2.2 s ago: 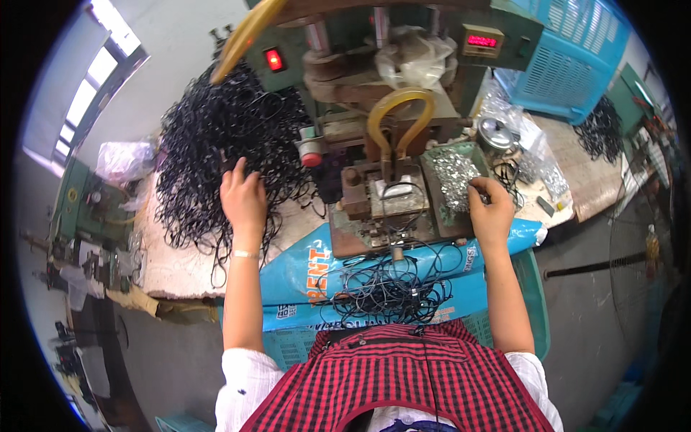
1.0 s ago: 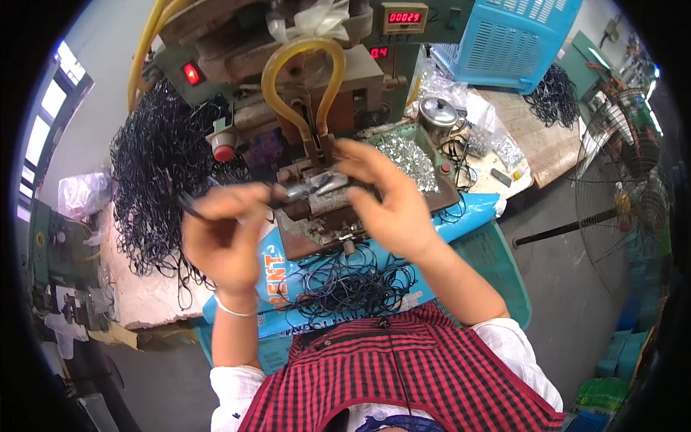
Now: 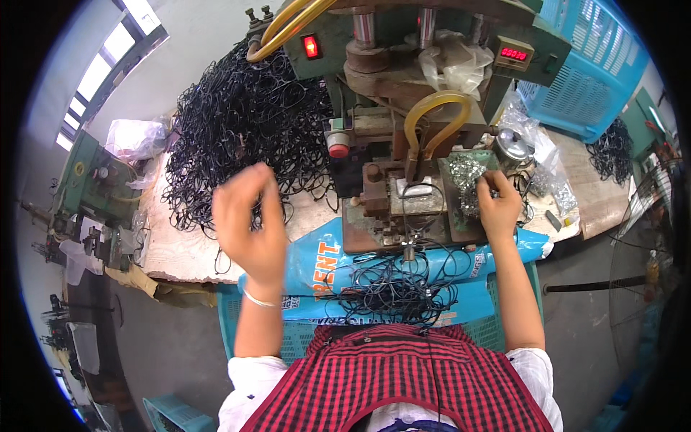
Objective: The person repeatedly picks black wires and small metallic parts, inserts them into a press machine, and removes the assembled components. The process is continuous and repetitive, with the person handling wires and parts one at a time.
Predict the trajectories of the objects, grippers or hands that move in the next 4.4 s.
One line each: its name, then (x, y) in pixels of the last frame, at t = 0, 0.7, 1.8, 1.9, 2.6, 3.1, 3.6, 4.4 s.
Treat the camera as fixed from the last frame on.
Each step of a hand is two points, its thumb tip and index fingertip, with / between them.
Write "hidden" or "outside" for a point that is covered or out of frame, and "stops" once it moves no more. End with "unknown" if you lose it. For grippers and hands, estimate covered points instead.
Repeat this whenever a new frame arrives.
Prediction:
black eyeglass frame: hidden (287, 164) (421, 220) (427, 218) (420, 217) (420, 217) hidden hidden
black eyeglass frame: hidden hidden hidden hidden hidden (272, 186) (275, 160) (324, 112)
left hand: (280, 183)/(280, 177) (282, 162)/(285, 162) (407, 246)/(416, 241) (414, 247)/(424, 240) (247, 225)/(246, 222) (280, 216)/(284, 212) (267, 173)/(261, 160) (318, 134)/(304, 125)
right hand: (481, 180)/(484, 179) (437, 173)/(439, 159) (484, 187)/(486, 181) (490, 185)/(490, 177) (482, 198)/(482, 190) (423, 178)/(436, 148) (412, 179)/(428, 145) (419, 177)/(432, 145)

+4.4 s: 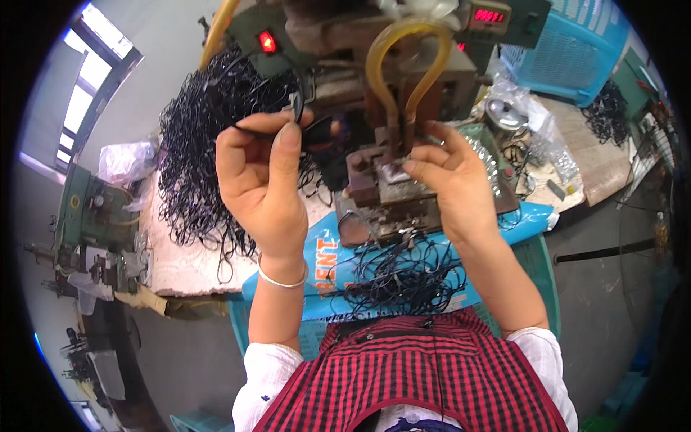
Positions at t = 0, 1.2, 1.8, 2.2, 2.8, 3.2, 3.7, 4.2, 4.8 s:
black eyeglass frame: (292, 108) (321, 183) (410, 203) (409, 202) (409, 202) hidden hidden hidden hidden
black eyeglass frame: hidden hidden hidden hidden hidden (252, 158) (419, 210) (412, 204) (411, 204)
left hand: (289, 131)/(272, 124) (335, 197)/(327, 191) (402, 233)/(412, 229) (251, 227)/(248, 219) (248, 212)/(246, 218) (258, 169)/(251, 159) (396, 235)/(402, 232) (402, 243)/(409, 237) (239, 247)/(244, 230)
right hand: (406, 161)/(417, 126) (431, 193)/(434, 147) (460, 175)/(458, 163) (479, 160)/(479, 151) (459, 172)/(458, 162) (402, 162)/(413, 127) (474, 171)/(478, 163) (447, 155)/(447, 142) (480, 161)/(479, 153)

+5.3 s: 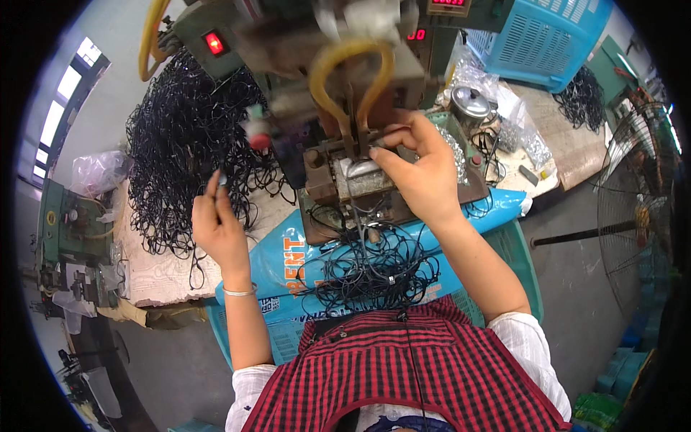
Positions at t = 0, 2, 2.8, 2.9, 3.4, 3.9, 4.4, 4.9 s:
black eyeglass frame: (219, 181) (372, 197) hidden hidden hidden hidden hidden hidden
black eyeglass frame: hidden hidden (278, 190) (373, 204) (381, 196) (371, 195) (371, 195) hidden
black eyeglass frame: hidden hidden hidden hidden hidden hidden (218, 173) (227, 124)
left hand: (221, 193)/(218, 175) (223, 232)/(203, 236) (302, 205)/(288, 195) (346, 231)/(347, 225) (366, 231)/(376, 225) (186, 207)/(181, 202) (219, 176)/(224, 173) (234, 146)/(228, 125)
right hand: (374, 154)/(382, 123) (419, 160)/(418, 146) (415, 157)/(417, 133) (439, 162)/(442, 149) (446, 151)/(449, 147) (442, 153)/(442, 146) (396, 157)/(398, 133) (363, 164)/(372, 121)

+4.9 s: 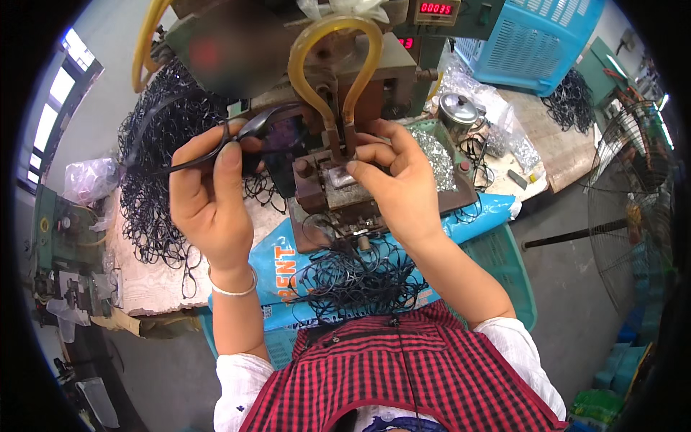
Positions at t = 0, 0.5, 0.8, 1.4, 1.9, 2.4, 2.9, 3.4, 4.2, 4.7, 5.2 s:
black eyeglass frame: (225, 132) (364, 211) (373, 208) (364, 202) (364, 202) hidden hidden hidden hidden hidden hidden
brown eyeglass frame: hidden hidden hidden (187, 166) (190, 159) (219, 109) (182, 192) (199, 132) (362, 217) (368, 212) (364, 209)
black eyeglass frame: hidden hidden hidden hidden (210, 196) (306, 119) (185, 208) (260, 157) (360, 294) (385, 271) (390, 273)
left hand: (232, 153)/(226, 132) (355, 210)/(378, 219) (366, 211)/(387, 221) (185, 183)/(178, 184) (191, 172)/(197, 170) (232, 132)/(232, 120) (155, 203)/(163, 194) (193, 163)/(201, 147) (344, 232)/(359, 229) (361, 215)/(375, 219) (382, 286)/(394, 265)
right hand: (356, 171)/(366, 130) (432, 162)/(437, 157) (436, 159)/(441, 153) (435, 157)/(436, 153) (378, 158)/(381, 136) (355, 163)/(366, 124) (422, 171)/(425, 164) (358, 166)/(374, 125) (430, 167)/(433, 153) (440, 155)/(442, 153) (427, 158)/(429, 152)

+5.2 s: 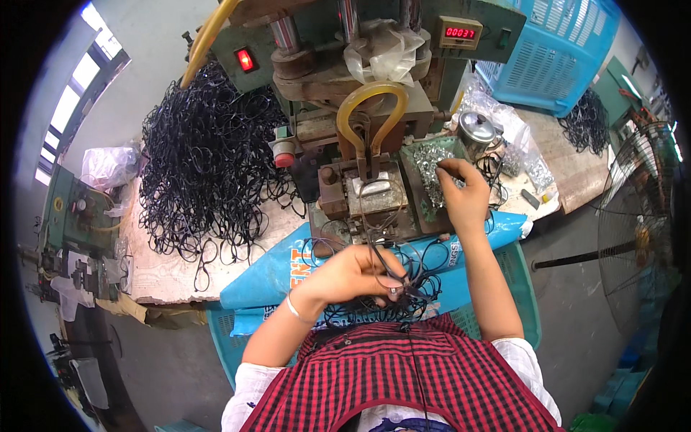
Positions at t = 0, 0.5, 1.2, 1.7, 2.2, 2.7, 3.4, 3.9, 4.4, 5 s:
black eyeglass frame: (399, 281) (274, 216) (259, 166) (377, 219) (382, 212) (382, 212) hidden hidden hidden hidden
black eyeglass frame: hidden hidden hidden hidden hidden hidden (243, 140) (379, 217) stops
left hand: (391, 293)/(403, 273) (264, 219)/(271, 210) (278, 189)/(291, 176) (374, 218)/(394, 228) (224, 214)/(221, 210) (217, 195)/(215, 185) (237, 158)/(245, 140) (372, 215)/(397, 229) (327, 247)/(338, 247) (226, 212)/(222, 196)
right hand: (441, 173)/(442, 168) (396, 177)/(400, 155) (394, 193)/(397, 156) (450, 176)/(453, 173) (453, 180)/(455, 172) (445, 195)/(446, 187) (370, 186)/(381, 144) (448, 177)/(451, 173) (453, 178)/(454, 170) (441, 190)/(441, 183)

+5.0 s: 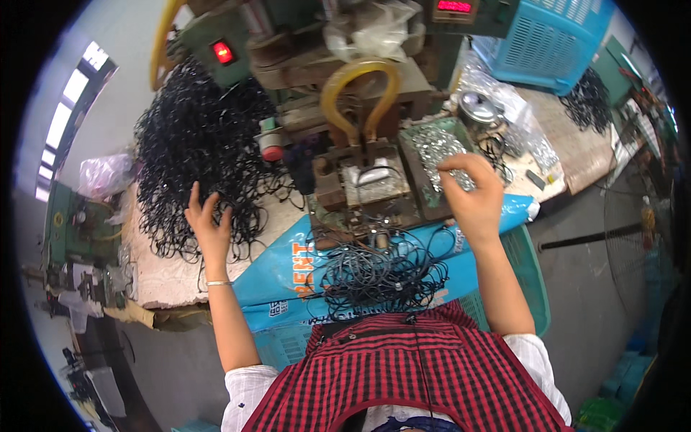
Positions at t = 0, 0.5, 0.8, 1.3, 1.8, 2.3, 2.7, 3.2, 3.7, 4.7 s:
black eyeglass frame: hidden (227, 204) (257, 176) (381, 208) (382, 206) (382, 206) (382, 206) hidden hidden hidden
black eyeglass frame: hidden hidden hidden hidden hidden hidden (225, 173) (320, 238) (385, 205) (385, 200)
left hand: (224, 208)/(220, 192) (225, 195)/(242, 164) (260, 179)/(285, 164) (376, 202)/(401, 218) (251, 212)/(249, 207) (214, 178)/(213, 175) (216, 179)/(226, 169) (311, 205)/(333, 201) (376, 207)/(398, 217) (249, 215)/(243, 213)
right hand: (444, 174)/(444, 166) (375, 162)/(385, 128) (394, 177)/(396, 142) (452, 163)/(455, 157) (458, 160)/(457, 152) (454, 172)/(454, 164) (380, 160)/(389, 130) (425, 179)/(426, 151) (456, 159)/(459, 154) (441, 175)/(442, 167)

